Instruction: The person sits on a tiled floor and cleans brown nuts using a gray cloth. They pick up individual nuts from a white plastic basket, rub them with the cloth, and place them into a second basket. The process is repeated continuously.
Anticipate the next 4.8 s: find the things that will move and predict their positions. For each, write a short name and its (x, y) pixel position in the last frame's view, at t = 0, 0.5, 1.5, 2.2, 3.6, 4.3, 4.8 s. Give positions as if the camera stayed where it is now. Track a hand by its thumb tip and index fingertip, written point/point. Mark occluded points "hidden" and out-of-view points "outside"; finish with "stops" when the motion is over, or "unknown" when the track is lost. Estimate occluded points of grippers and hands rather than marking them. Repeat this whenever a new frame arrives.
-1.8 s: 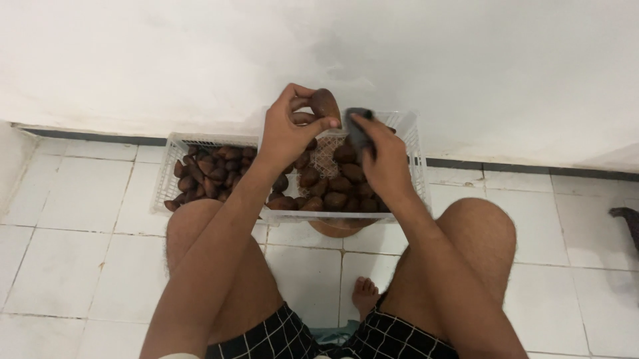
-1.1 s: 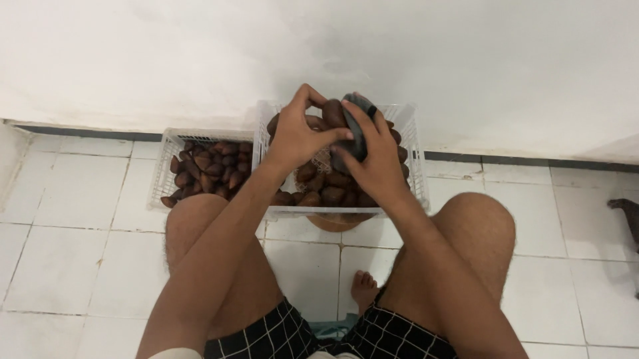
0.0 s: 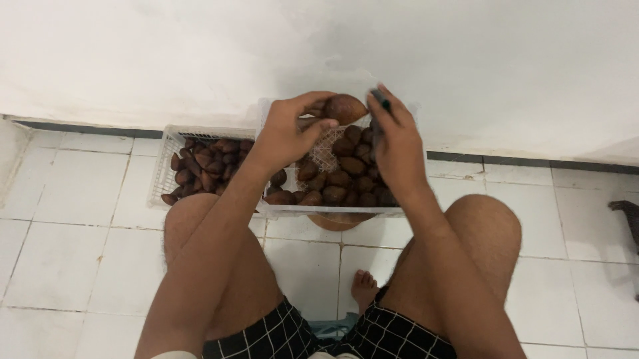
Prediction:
brown teardrop-shaped nut (salak fruit): (344, 109) (349, 108) hidden (368, 110) (363, 122) (371, 120) (374, 121)
gray cloth: (378, 115) (384, 109) (347, 110) (367, 156) (347, 126) (355, 109) (358, 107)
left hand: (336, 121)/(339, 93) (343, 117)/(341, 96) (342, 130)/(350, 105) (356, 131)/(343, 77) (345, 133)/(348, 97) (349, 140)/(349, 87) (321, 135)/(362, 96)
right hand: (381, 121)/(367, 95) (393, 127)/(378, 92) (363, 129)/(340, 113) (357, 120)/(370, 96) (348, 123)/(382, 122) (358, 127)/(370, 100) (355, 129)/(356, 106)

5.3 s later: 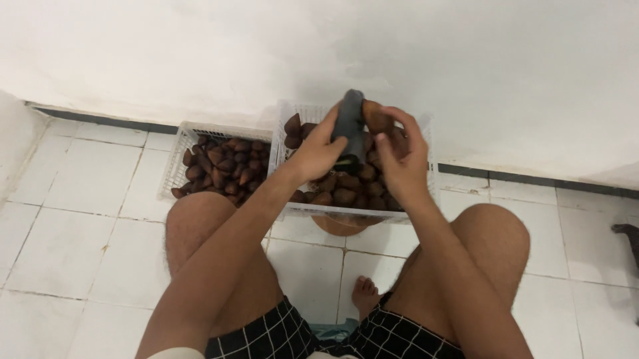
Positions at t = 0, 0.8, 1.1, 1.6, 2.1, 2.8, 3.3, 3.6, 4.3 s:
brown teardrop-shaped nut (salak fruit): (376, 116) (351, 119) (359, 125) (343, 131) (284, 150) (347, 129) (367, 120) (361, 137) (358, 121)
gray cloth: (349, 128) (341, 115) (308, 106) (285, 105) (221, 122) (298, 120) (339, 122) (337, 158) (347, 168)
left hand: (345, 136)/(344, 97) (333, 120)/(334, 86) (302, 111)/(296, 82) (278, 116)/(269, 85) (210, 131)/(196, 105) (285, 133)/(287, 94) (327, 149)/(333, 100) (338, 154)/(354, 119) (361, 134)/(358, 99)
right hand: (377, 131)/(382, 105) (361, 136)/(347, 113) (381, 128)/(367, 109) (337, 140)/(344, 121) (285, 149)/(288, 135) (347, 137)/(348, 102) (356, 129)/(375, 102) (350, 141)/(361, 116) (364, 132)/(366, 108)

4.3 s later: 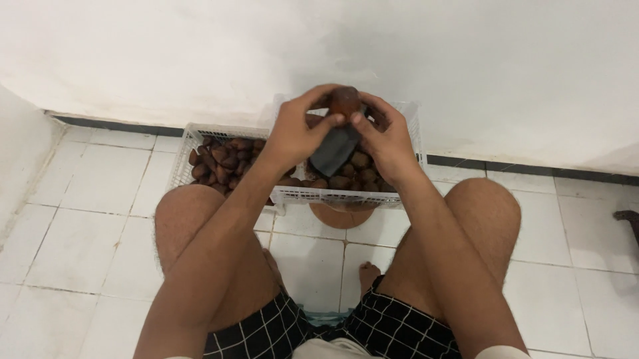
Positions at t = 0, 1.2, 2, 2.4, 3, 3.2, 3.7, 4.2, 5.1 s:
brown teardrop-shaped nut (salak fruit): (344, 103) (330, 98) (311, 94) (310, 101) (324, 94) (319, 96) (317, 95) (327, 85) (339, 98)
gray cloth: (336, 147) (357, 104) (330, 94) (334, 108) (349, 104) (344, 97) (342, 98) (354, 111) (358, 112)
left hand: (348, 113)/(344, 82) (330, 113)/(327, 80) (321, 104)/(315, 72) (325, 106)/(307, 91) (322, 102)/(316, 84) (321, 105)/(316, 85) (324, 102)/(319, 81) (325, 101)/(317, 75) (337, 103)/(337, 82)
right hand: (349, 110)/(353, 91) (371, 103)/(382, 63) (328, 111)/(319, 82) (323, 123)/(328, 84) (356, 105)/(342, 78) (344, 109)/(328, 84) (348, 112)/(325, 87) (377, 99)/(377, 69) (366, 108)/(374, 70)

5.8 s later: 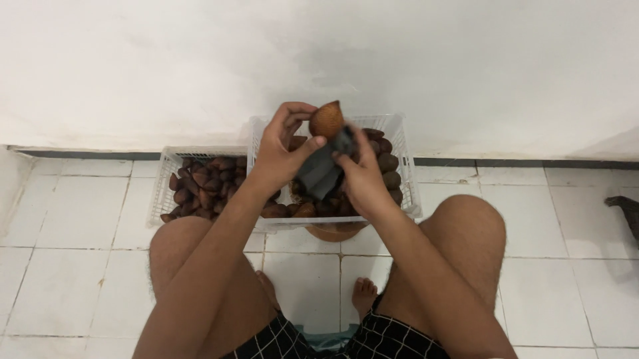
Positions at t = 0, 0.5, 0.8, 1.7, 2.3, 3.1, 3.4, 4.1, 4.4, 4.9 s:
brown teardrop-shaped nut (salak fruit): (326, 120) (309, 126) (304, 129) (269, 151) (242, 147) (271, 160) (282, 142) (320, 133) (320, 151) (325, 147)
gray cloth: (327, 165) (339, 128) (341, 147) (296, 142) (271, 164) (288, 146) (308, 142) (334, 155) (336, 168) (345, 152)
left hand: (332, 137)/(316, 110) (329, 140)/(319, 122) (314, 143)/(304, 116) (266, 161)/(264, 131) (250, 157)/(236, 128) (265, 145)/(281, 133) (268, 137)/(283, 126) (327, 145)/(310, 124) (323, 160)/(298, 120) (329, 159)/(319, 133)
right hand: (331, 155)/(340, 118) (348, 145)/(325, 137) (354, 148)/(341, 112) (309, 151)/(281, 134) (291, 160)/(269, 126) (291, 158)/(269, 149) (317, 155)/(290, 147) (348, 148)/(346, 112) (344, 153)/(343, 119) (351, 162)/(339, 138)

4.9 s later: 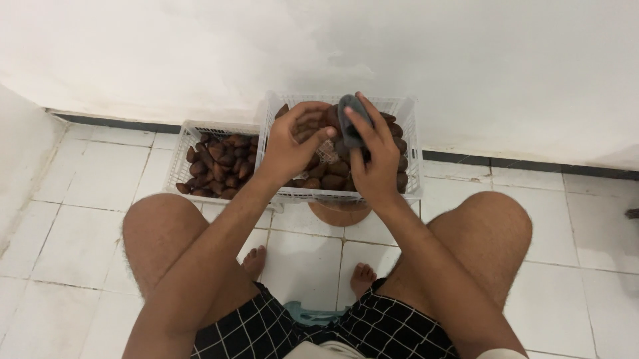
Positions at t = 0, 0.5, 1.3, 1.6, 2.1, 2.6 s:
brown teardrop-shaped nut (salak fruit): (334, 117) (321, 119) (237, 125) (213, 156) (225, 183) (223, 187)
gray cloth: (352, 121) (346, 119) (371, 129) (313, 153) (296, 162) (302, 163)
left hand: (337, 128)/(330, 103) (332, 130)/(330, 100) (242, 130)/(234, 121) (221, 154)/(211, 148) (235, 186)/(224, 184) (231, 190)/(222, 186)
right hand: (357, 132)/(347, 106) (353, 130)/(329, 115) (378, 116)/(374, 112) (300, 153)/(315, 137) (290, 162)/(304, 136) (295, 162)/(309, 138)

